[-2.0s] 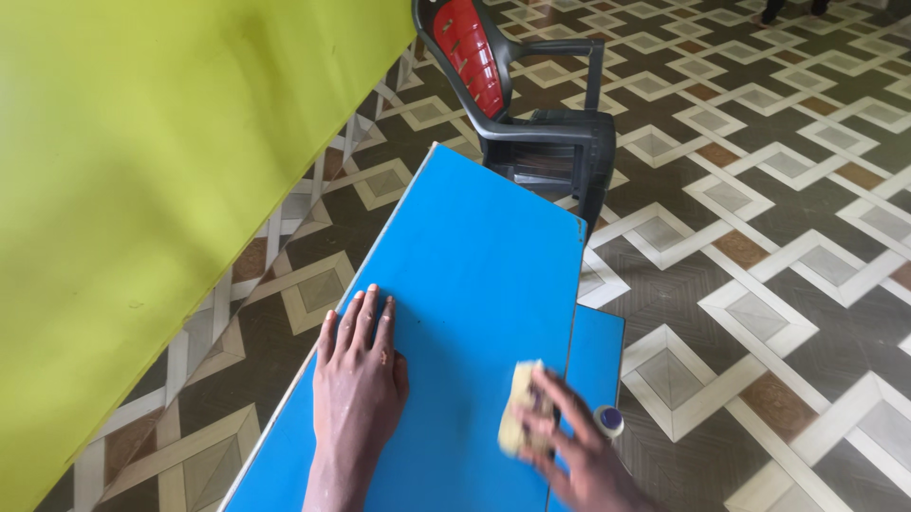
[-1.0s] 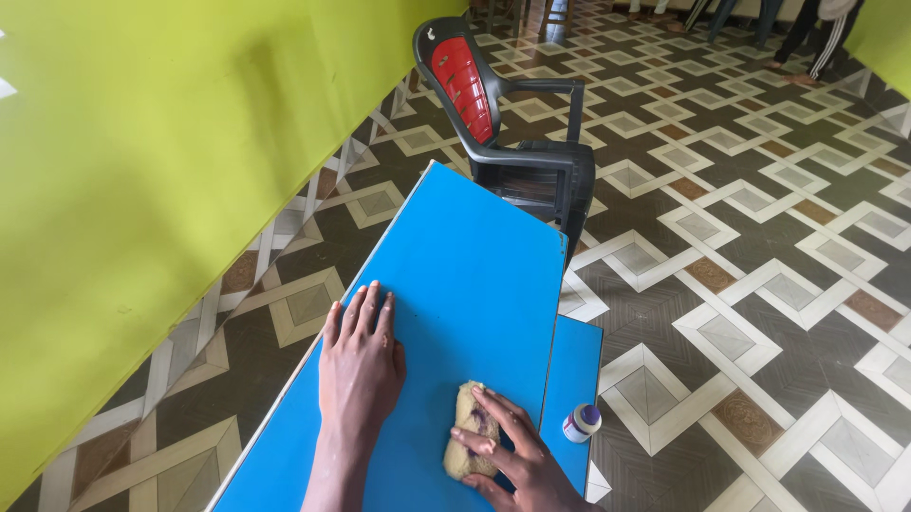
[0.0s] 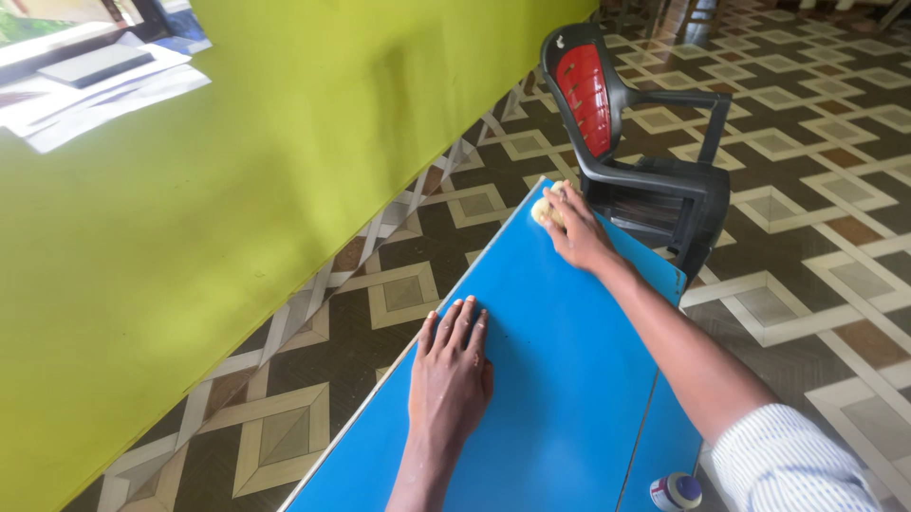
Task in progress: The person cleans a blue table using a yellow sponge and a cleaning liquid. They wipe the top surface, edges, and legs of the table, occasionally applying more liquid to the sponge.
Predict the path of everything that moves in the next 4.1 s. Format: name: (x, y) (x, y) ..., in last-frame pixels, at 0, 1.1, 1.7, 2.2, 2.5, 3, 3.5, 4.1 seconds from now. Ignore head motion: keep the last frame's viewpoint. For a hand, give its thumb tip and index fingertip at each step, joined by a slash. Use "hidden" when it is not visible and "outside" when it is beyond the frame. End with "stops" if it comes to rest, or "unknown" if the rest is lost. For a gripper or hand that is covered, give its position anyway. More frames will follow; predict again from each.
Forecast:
yellow sponge: (549, 205) (485, 306) (391, 248) (367, 238) (362, 238) (365, 237) (423, 327) (371, 332)
left hand: (478, 356)/(479, 308) (463, 335)/(448, 297) (367, 260)/(358, 261) (340, 248)/(334, 254) (338, 249)/(333, 256) (349, 261)/(331, 242) (409, 365)/(397, 317) (369, 363)/(348, 340)
right hand: (545, 222)/(546, 190) (491, 336)/(474, 294) (387, 269)/(381, 236) (360, 257)/(355, 228) (359, 257)/(354, 228) (361, 253)/(356, 226) (427, 342)/(410, 308) (374, 338)/(372, 316)

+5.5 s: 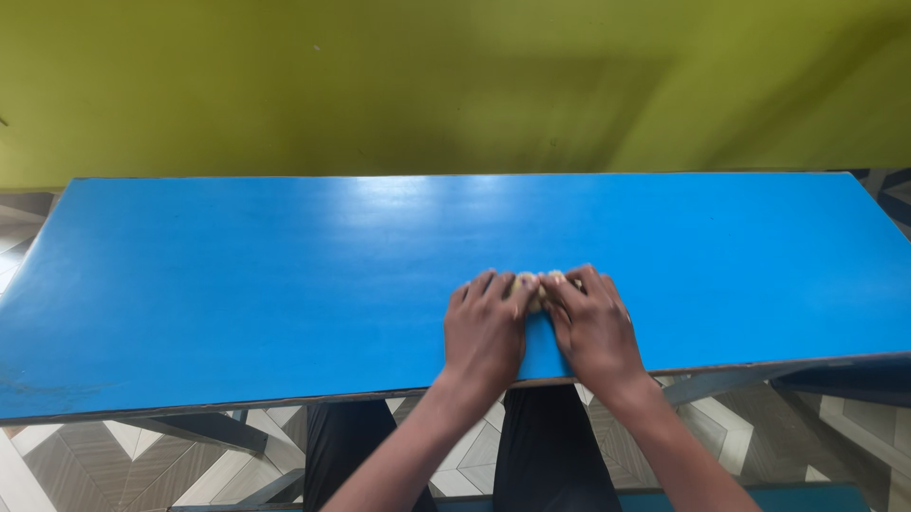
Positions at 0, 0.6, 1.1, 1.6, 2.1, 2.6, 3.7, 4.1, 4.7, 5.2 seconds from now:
yellow sponge: (537, 290) (513, 191) (493, 249) (471, 271) (424, 206) (402, 262) (245, 201) (217, 311) (91, 314) (206, 195)
left hand: (511, 310)/(529, 276) (492, 203)/(504, 185) (470, 262)/(484, 240) (449, 288)/(460, 262) (410, 219)/(416, 195) (380, 283)/(393, 250) (231, 221)/(234, 193) (209, 342)/(194, 305) (79, 349)/(69, 309) (188, 214)/(195, 186)
right hand: (550, 301)/(548, 277) (520, 200)/(518, 187) (502, 261)/(499, 241) (481, 285)/(479, 267) (438, 213)/(429, 195) (421, 277)/(413, 250) (264, 203)/(249, 189) (255, 317)/(230, 294) (122, 315)/(97, 297) (226, 198)/(211, 183)

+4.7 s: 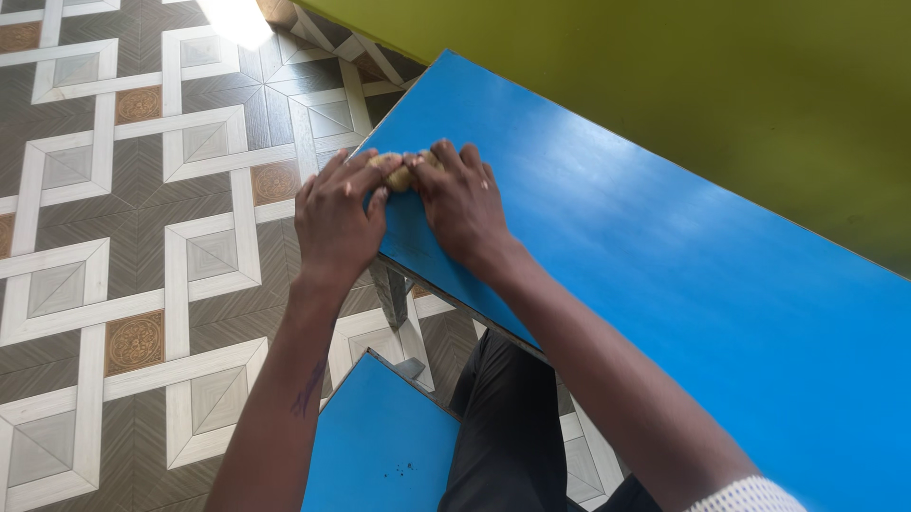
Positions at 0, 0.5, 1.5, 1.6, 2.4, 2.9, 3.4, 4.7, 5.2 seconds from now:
yellow sponge: (403, 171) (518, 119) (526, 290) (501, 270) (465, 142) (704, 317) (815, 418) outside (868, 499)
left hand: (383, 192)/(394, 159) (497, 128)/(514, 107) (495, 305)/(523, 275) (476, 284)/(499, 256) (444, 159)/(461, 128) (664, 323)/(709, 300) (773, 406)/(823, 398) (840, 499)/outside (805, 482)/(885, 481)
right hand: (419, 183)/(411, 160) (531, 130)/(526, 111) (536, 312)/(533, 277) (512, 292)/(508, 257) (477, 158)/(473, 134) (712, 347)/(718, 308) (803, 440)/(822, 407) outside outside/(880, 499)

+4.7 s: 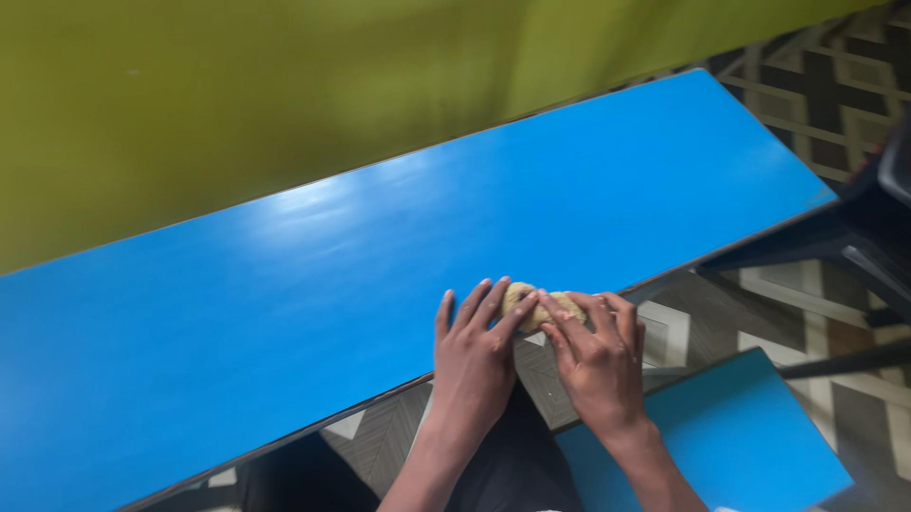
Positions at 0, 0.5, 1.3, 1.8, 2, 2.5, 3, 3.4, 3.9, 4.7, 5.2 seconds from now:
yellow sponge: (542, 310) (503, 323) (292, 398) (497, 291) (496, 285) (486, 251) (557, 277) (507, 293) (534, 249) (492, 261) (448, 287)
left hand: (497, 337)/(530, 291) (473, 351)/(494, 306) (271, 433)/(277, 388) (438, 398)/(407, 324) (438, 398)/(406, 327) (426, 357)/(394, 302) (415, 312)/(394, 268) (398, 282)/(392, 252) (386, 271)/(383, 253) (399, 281)/(385, 259) (412, 280)/(375, 260)
right hand: (546, 331)/(543, 301) (510, 342)/(510, 314) (325, 407)/(304, 383) (508, 313)/(502, 277) (509, 305)/(503, 272) (505, 267)/(501, 241) (551, 300)/(554, 276) (507, 308)/(523, 281) (532, 260)/(557, 243) (477, 260)/(512, 246) (427, 301)/(470, 267)

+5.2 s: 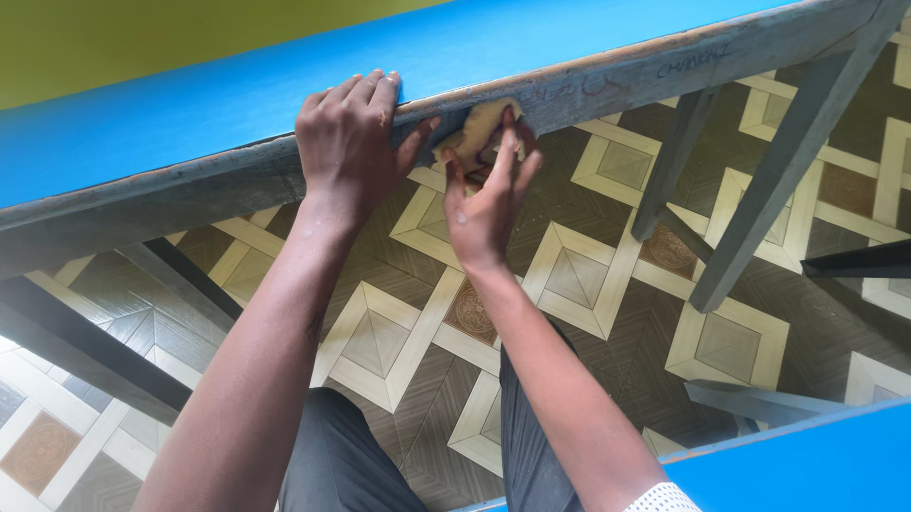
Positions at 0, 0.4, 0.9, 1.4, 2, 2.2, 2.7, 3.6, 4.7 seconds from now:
yellow sponge: (478, 137) (650, 78) (498, 124) (476, 134) (607, 126) (607, 125) (582, 137) (542, 158) (836, 78)
left hand: (433, 119)/(389, 80) (426, 113)/(384, 71) (437, 114)/(392, 75) (431, 119)/(388, 74) (524, 118)/(542, 45) (534, 116)/(536, 58) (582, 119)/(567, 53) (608, 115)/(615, 57) (632, 144)/(684, 62)
right hand: (449, 154)/(511, 108) (621, 85)/(678, 67) (472, 140)/(516, 109) (464, 152)/(493, 114) (592, 132)/(638, 92) (591, 126)/(643, 88) (473, 191)/(485, 169) (541, 173)/(548, 160) (823, 80)/(873, 49)

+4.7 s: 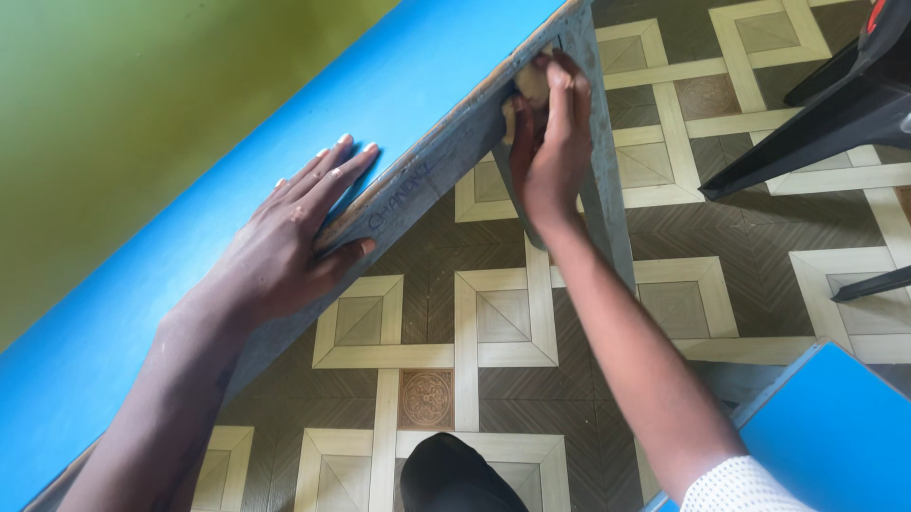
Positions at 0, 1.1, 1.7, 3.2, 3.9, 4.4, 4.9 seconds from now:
yellow sponge: (528, 94) (462, 147) (551, 58) (448, 254) (784, 486) outside outside
left hand: (368, 253)/(366, 154) (433, 185)/(420, 89) (435, 172)/(420, 91) (448, 130)/(415, 101) (490, 208)/(514, 111) (542, 268)/(571, 195) (619, 331)/(670, 269)
right hand: (521, 97)/(538, 59) (459, 165)/(469, 132) (546, 65)/(566, 27) (441, 280)/(446, 239) (732, 485)/(766, 449) outside outside

